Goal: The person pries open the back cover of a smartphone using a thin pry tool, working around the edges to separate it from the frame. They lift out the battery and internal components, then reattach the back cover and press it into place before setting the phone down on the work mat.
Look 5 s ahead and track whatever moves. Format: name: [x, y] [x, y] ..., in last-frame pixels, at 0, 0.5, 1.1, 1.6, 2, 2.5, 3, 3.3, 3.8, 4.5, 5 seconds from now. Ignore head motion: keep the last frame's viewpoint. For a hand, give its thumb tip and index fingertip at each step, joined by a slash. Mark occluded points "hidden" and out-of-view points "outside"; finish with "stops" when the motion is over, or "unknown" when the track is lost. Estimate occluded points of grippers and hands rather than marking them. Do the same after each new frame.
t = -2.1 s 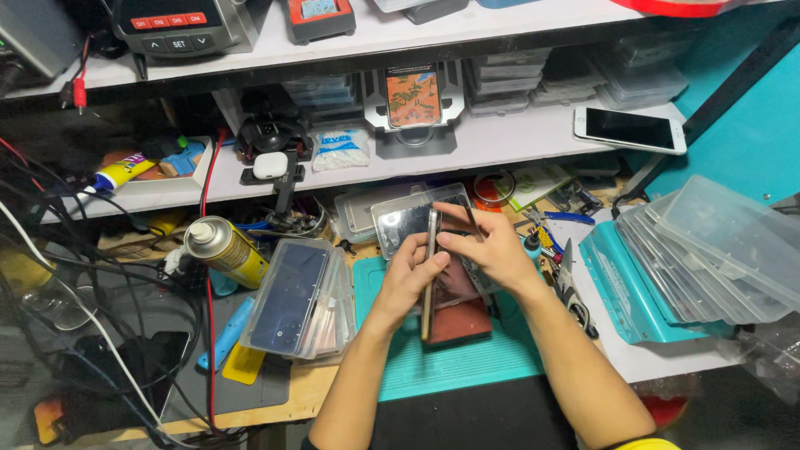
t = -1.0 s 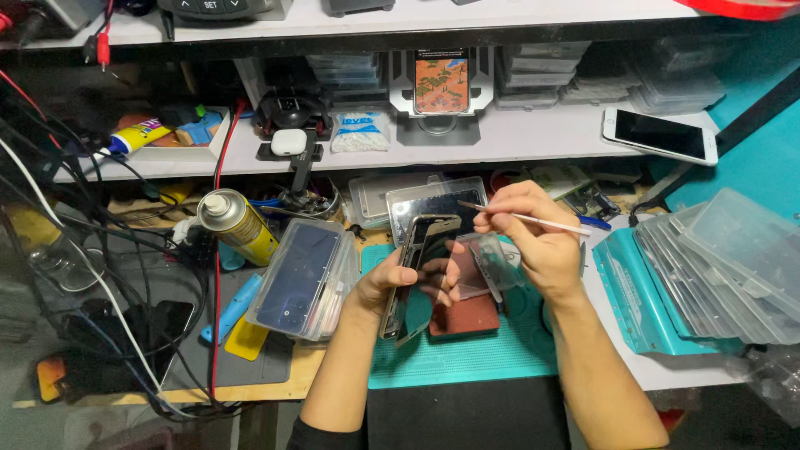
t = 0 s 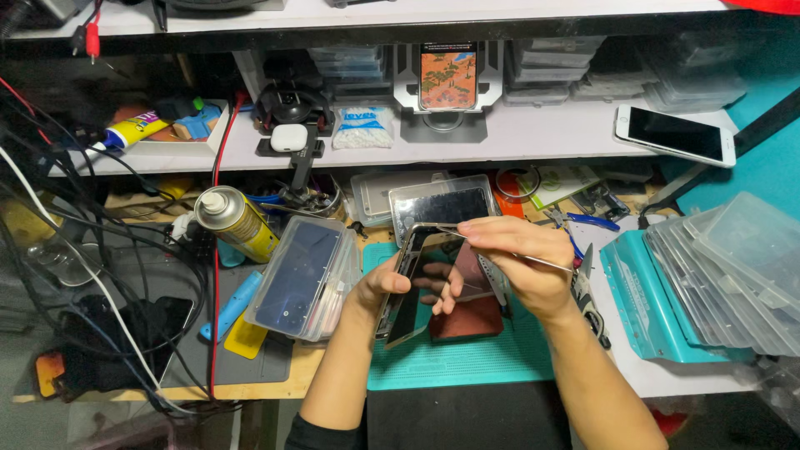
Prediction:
gold smartphone with loose screen: [421, 281] [424, 285] [429, 279] [463, 278] [434, 252] [428, 249] [409, 253] [410, 246] stops
thin metal pry tool: [515, 254] [514, 262] [521, 248] [536, 227] [483, 256] [482, 254] [470, 295] [523, 237] [530, 232] stops
left hand: [404, 285]/[460, 266] [425, 298]/[461, 275] [438, 293]/[454, 230] [477, 291]/[463, 206] [444, 243]/[424, 203] [422, 251]/[412, 208] [387, 243]/[429, 218] [361, 221]/[438, 216] [358, 224]/[440, 210] [352, 231]/[437, 207] [352, 230]/[435, 207]
right hand: [485, 248]/[475, 237] [488, 252]/[477, 243] [494, 245]/[487, 235] [523, 229]/[526, 216] [463, 259]/[463, 234] [451, 246]/[458, 235] [429, 279]/[430, 254] [477, 230]/[474, 222] [483, 230]/[477, 226] [480, 231]/[474, 229] [480, 231]/[474, 231]

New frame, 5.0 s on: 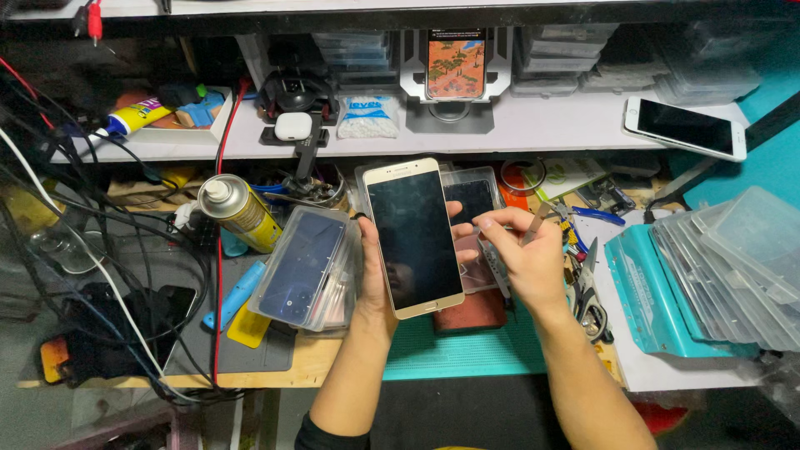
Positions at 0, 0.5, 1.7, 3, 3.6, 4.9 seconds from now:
gold smartphone with loose screen: [415, 238] [413, 237] [408, 231] [426, 229] stops
thin metal pry tool: [534, 225] [533, 224] [532, 226] [482, 242] [489, 244] [485, 252]
left hand: [357, 220]/[440, 197] [353, 219]/[437, 196] [350, 209]/[429, 186] [431, 231]/[408, 182] [421, 234]/[412, 188] [447, 235]/[422, 198]
right hand: [485, 223]/[479, 223] [484, 223]/[478, 223] [482, 226]/[475, 223] [451, 267]/[439, 234] [461, 265]/[444, 229] [456, 272]/[443, 230]

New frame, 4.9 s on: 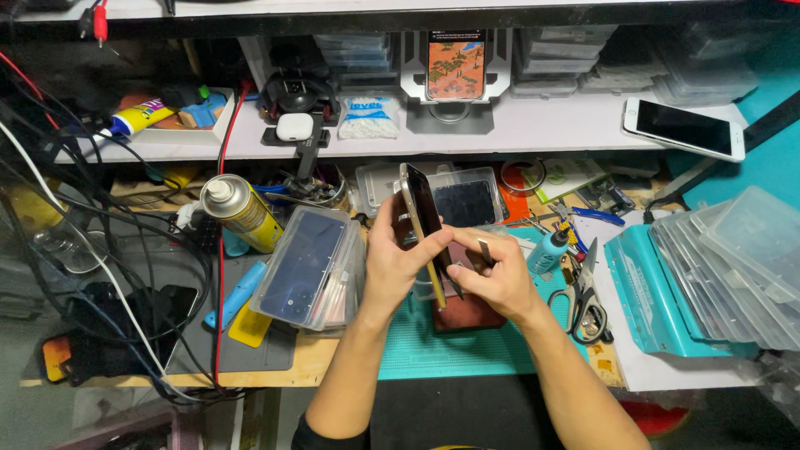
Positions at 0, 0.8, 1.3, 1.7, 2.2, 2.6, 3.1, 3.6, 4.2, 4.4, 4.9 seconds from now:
gold smartphone with loose screen: [426, 233] [423, 233] [419, 237] [425, 271] [432, 279] [431, 280] [432, 275] [430, 284] [428, 291] stops
thin metal pry tool: [485, 251] [482, 250] [489, 252] [542, 218] [535, 249] [528, 252] [524, 248] [529, 248] [535, 251] [538, 256] [542, 255]
left hand: [447, 235]/[423, 198] [448, 239]/[417, 194] [443, 238]/[419, 200] [409, 279]/[453, 227] [403, 278]/[468, 239] [411, 280]/[468, 240] [431, 288]/[459, 255] [428, 301]/[459, 265] [409, 303]/[463, 265] [417, 305]/[466, 263] [425, 283]/[468, 266]
right hand: [456, 272]/[444, 229] [452, 278]/[440, 227] [463, 268]/[444, 233] [567, 189]/[511, 193] [486, 239]/[483, 227] [484, 242]/[479, 229] [490, 238]/[482, 226] [484, 243]/[479, 234] [487, 248]/[486, 243] [490, 253]/[489, 246] [493, 254]/[494, 249]

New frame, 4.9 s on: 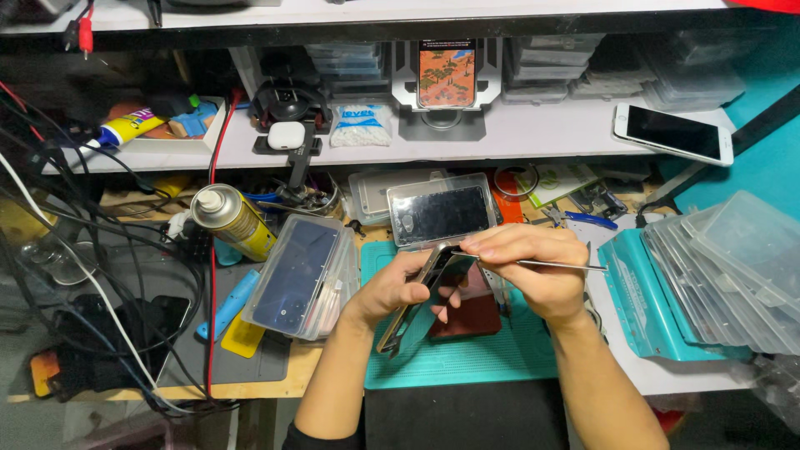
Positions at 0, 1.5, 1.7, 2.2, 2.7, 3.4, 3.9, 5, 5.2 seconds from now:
gold smartphone with loose screen: [425, 299] [443, 297] [443, 297] [440, 299] [431, 301] [433, 233] [444, 227] [439, 268] [439, 271]
thin metal pry tool: [535, 262] [532, 244] [532, 245] [530, 245] [528, 243] [553, 223] [547, 223] [531, 219] [531, 221]
left hand: [419, 292]/[462, 273] [459, 286]/[470, 276] [457, 288]/[471, 273] [459, 289]/[465, 280] [453, 297]/[463, 276] [447, 265]/[434, 178] [454, 268]/[422, 172] [440, 248]/[470, 245] [438, 252]/[475, 246]
right hand: [486, 262]/[487, 257] [493, 244]/[506, 240] [491, 245]/[506, 243] [487, 245]/[506, 243] [483, 249]/[500, 247] [512, 224]/[526, 221] [514, 223]/[526, 217] [491, 218]/[499, 213] [488, 221]/[498, 216]

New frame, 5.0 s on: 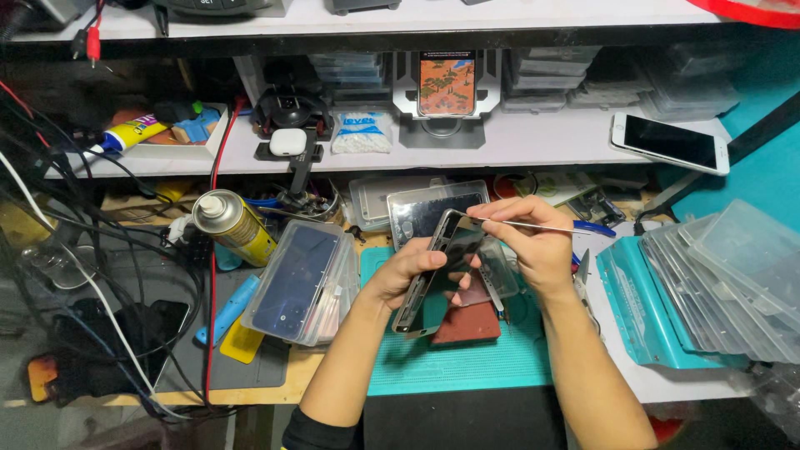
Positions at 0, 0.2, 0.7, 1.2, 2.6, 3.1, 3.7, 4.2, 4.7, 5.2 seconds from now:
gold smartphone with loose screen: [439, 274] [438, 278] [444, 281] [441, 287] [431, 296] [434, 305] [423, 289] [428, 294] [430, 291] [435, 306]
thin metal pry tool: [530, 226] [529, 228] [526, 233] [522, 236] [536, 229] [530, 238] [523, 237] [536, 255] [532, 262] [533, 238]
left hand: [439, 254]/[469, 252] [438, 258]/[474, 252] [451, 268]/[472, 260] [455, 275]/[475, 269] [436, 308]/[466, 297] [422, 320]/[466, 300] [422, 271]/[464, 265] [430, 280]/[466, 273] [436, 278]/[465, 275] [431, 301]/[458, 286]
right hand: [490, 225]/[498, 219] [487, 227]/[497, 223] [491, 232]/[503, 228] [484, 237]/[498, 234] [491, 256]/[509, 248] [489, 271]/[503, 261] [479, 247]/[494, 245] [492, 254]/[501, 253] [485, 252]/[498, 253] [492, 260]/[506, 257]

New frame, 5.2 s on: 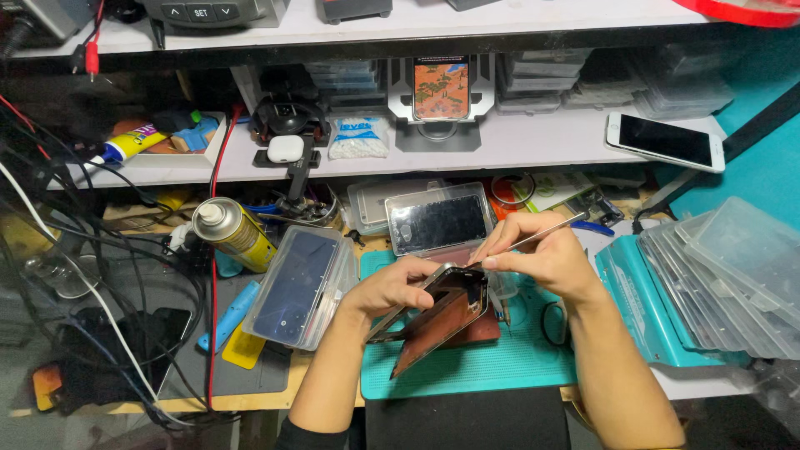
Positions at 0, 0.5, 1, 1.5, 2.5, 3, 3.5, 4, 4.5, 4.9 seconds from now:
gold smartphone with loose screen: [434, 309] [421, 289] [415, 300] [418, 300] [429, 251] stops
thin metal pry tool: [530, 239] [526, 238] [529, 244] [532, 246] [477, 248] [479, 249] [463, 261] [469, 251] [463, 250] [450, 248]
left hand: [430, 303]/[457, 288] [424, 272]/[456, 265] [416, 304]/[450, 293] [412, 297]/[456, 279] [441, 234]/[411, 199] [438, 229]/[419, 201] [434, 229]/[415, 202] [438, 234]/[417, 203] stops
right hand: [490, 262]/[504, 259] [484, 244]/[494, 242] [485, 262]/[498, 261] [487, 260]/[497, 259] [435, 265]/[433, 246] [439, 261]/[438, 242] [447, 256]/[445, 244] [443, 253]/[442, 245] [446, 248]/[449, 237] [444, 246]/[447, 235]

